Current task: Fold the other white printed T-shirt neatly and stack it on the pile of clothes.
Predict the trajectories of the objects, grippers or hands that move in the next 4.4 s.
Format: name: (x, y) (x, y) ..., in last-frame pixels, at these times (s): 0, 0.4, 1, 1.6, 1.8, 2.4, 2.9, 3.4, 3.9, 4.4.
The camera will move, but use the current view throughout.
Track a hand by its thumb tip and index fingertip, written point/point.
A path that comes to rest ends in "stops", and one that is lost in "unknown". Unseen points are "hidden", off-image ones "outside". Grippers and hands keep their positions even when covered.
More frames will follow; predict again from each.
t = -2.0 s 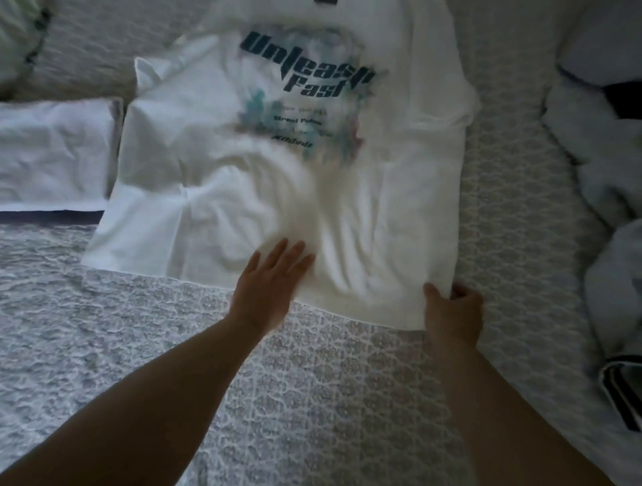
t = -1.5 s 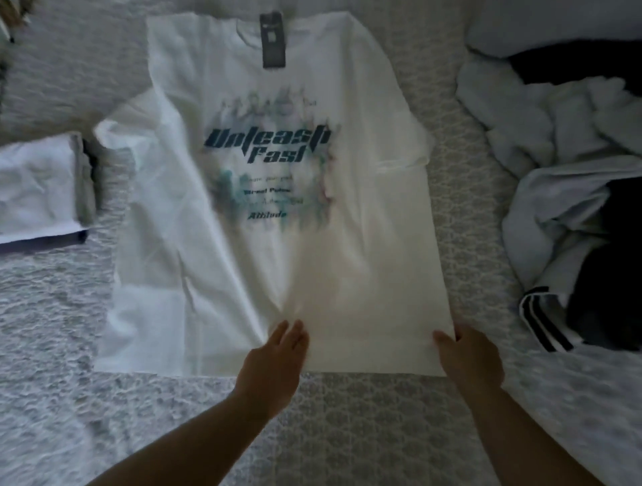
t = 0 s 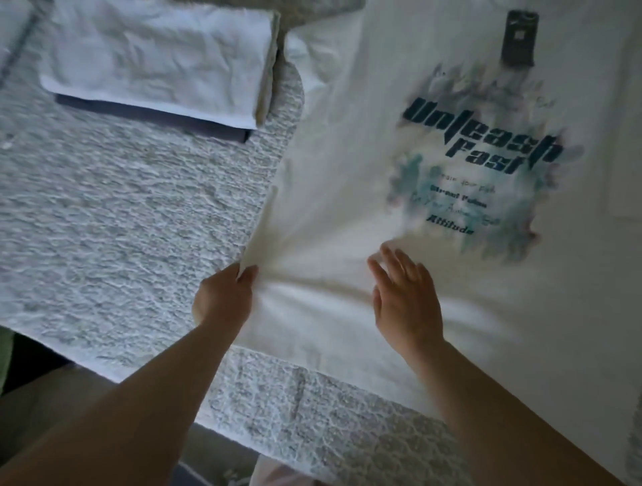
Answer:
white printed T-shirt: (451, 205) (450, 201) (485, 202) (477, 196) (474, 177) (468, 143) (500, 152) (487, 159) (487, 150) (483, 157)
left hand: (250, 263)/(244, 268) (270, 245)/(260, 243) (357, 309)/(370, 267) (364, 140)/(342, 139) (361, 72)/(318, 76) outside (440, 57)/(440, 37) (440, 54)/(434, 22) outside/(392, 11) (462, 49)/(452, 11)
right hand: (376, 287)/(372, 256) (356, 280)/(355, 245) (384, 263)/(371, 271) (416, 182)/(421, 153) (424, 128)/(429, 107) (421, 122)/(431, 99) (495, 60)/(505, 65) (541, 47)/(541, 54) (554, 41)/(555, 47) (527, 69)/(525, 81)

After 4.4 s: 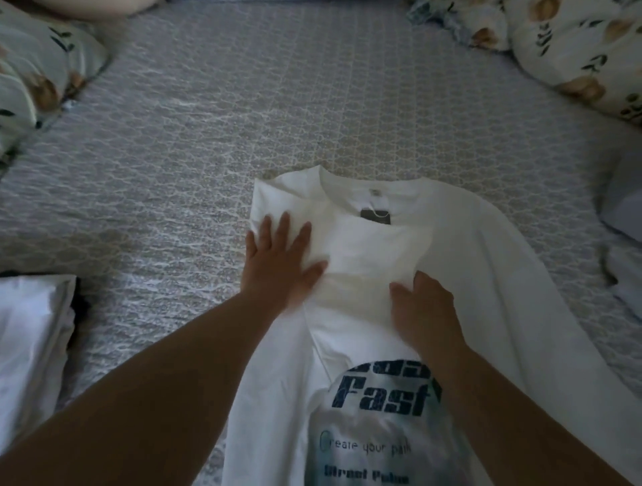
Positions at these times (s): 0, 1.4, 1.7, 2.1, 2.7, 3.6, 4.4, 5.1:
white printed T-shirt: (386, 381) outside outside outside outside outside outside outside
left hand: (324, 258)/(305, 217) outside outside outside outside outside outside outside
right hand: (396, 276)/(399, 280) outside outside outside outside outside outside outside

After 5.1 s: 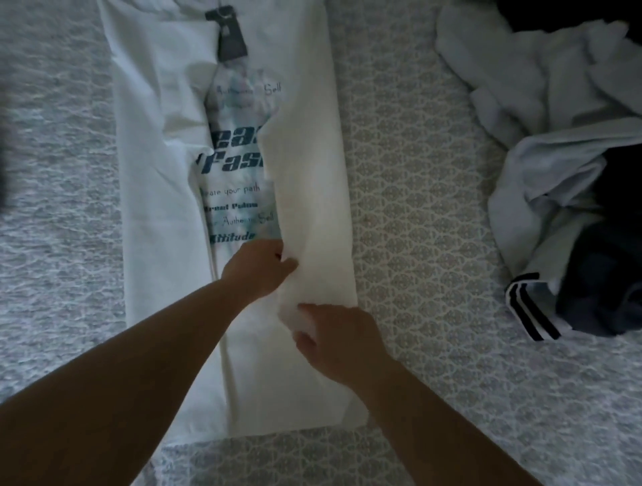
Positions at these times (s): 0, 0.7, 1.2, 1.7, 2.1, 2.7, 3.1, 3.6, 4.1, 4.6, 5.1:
white printed T-shirt: (241, 210) (240, 185) (237, 174) (240, 176) (233, 179) (230, 166) (239, 166) (241, 160) (234, 154) (245, 190) (232, 204)
left hand: (296, 254)/(286, 261) (278, 135)/(279, 142) (226, 40)/(228, 49) (211, 72)/(199, 90) (204, 65)/(197, 79) (226, 22)/(229, 48) (275, 92)/(262, 55) (270, 99)/(264, 68) (262, 91)/(234, 55) (262, 93)/(248, 57) (256, 354)/(255, 313)
right hand: (294, 321)/(294, 290) (321, 140)/(330, 114) (312, 140)/(327, 119) (276, 111)/(282, 75) (211, 160)/(227, 99) (290, 114)/(286, 133) (316, 63)/(329, 46) (288, 23)/(281, 1) (261, 18)/outside (279, 108)/(287, 76) (278, 325)/(288, 280)

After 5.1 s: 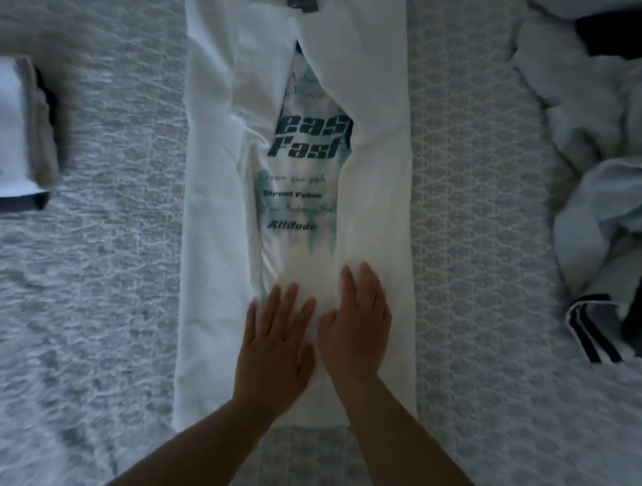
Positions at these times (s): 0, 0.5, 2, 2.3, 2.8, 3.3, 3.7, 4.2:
white printed T-shirt: (297, 190) (297, 201) (297, 205) (294, 205) (295, 208) (299, 203) (299, 206) (297, 186)
left hand: (309, 345)/(307, 304) (241, 374)/(248, 324) (174, 349)/(176, 347) (183, 361)/(168, 346) (277, 325)/(259, 286) (264, 268)/(256, 246) (276, 431)/(252, 369) (197, 394)/(222, 370)
right hand: (329, 319)/(343, 274) (352, 396)/(343, 367) (241, 326)/(257, 329) (273, 333)/(281, 321) (325, 363)/(332, 332) (326, 321)/(344, 276) (337, 442)/(341, 382) (379, 382)/(357, 359)

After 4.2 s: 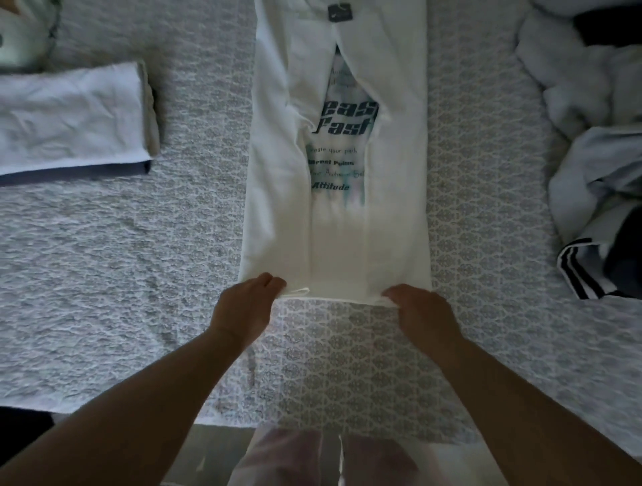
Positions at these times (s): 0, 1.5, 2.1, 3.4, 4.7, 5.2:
white printed T-shirt: (337, 150) (340, 196) (340, 196) (341, 200) (346, 244) (343, 233)
left hand: (260, 307)/(278, 291) (270, 238)/(269, 230) (318, 305)/(310, 268) (247, 304)/(232, 295) (232, 287)/(247, 280) (253, 278)/(247, 272)
right hand: (399, 302)/(381, 288) (414, 224)/(410, 221) (369, 306)/(383, 271) (436, 309)/(449, 302) (445, 311)/(442, 311) (425, 298)/(436, 297)

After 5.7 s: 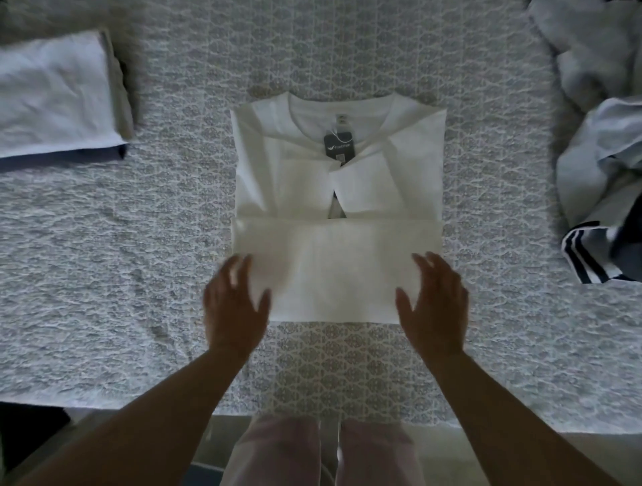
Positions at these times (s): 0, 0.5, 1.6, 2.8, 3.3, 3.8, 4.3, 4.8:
white printed T-shirt: (337, 215) (337, 217) (344, 242) (345, 232) (324, 226) (100, 179) outside (20, 104)
left hand: (268, 288)/(249, 256) (248, 309)/(272, 270) (256, 195)/(244, 200) (263, 211)/(244, 224) (218, 203)/(213, 219) outside outside outside
right hand: (398, 293)/(417, 258) (409, 311)/(393, 268) (434, 200)/(447, 200) (429, 204)/(454, 217) (422, 192)/(425, 200) (162, 102)/(186, 111) (51, 43)/(64, 67) (21, 77)/(24, 31)

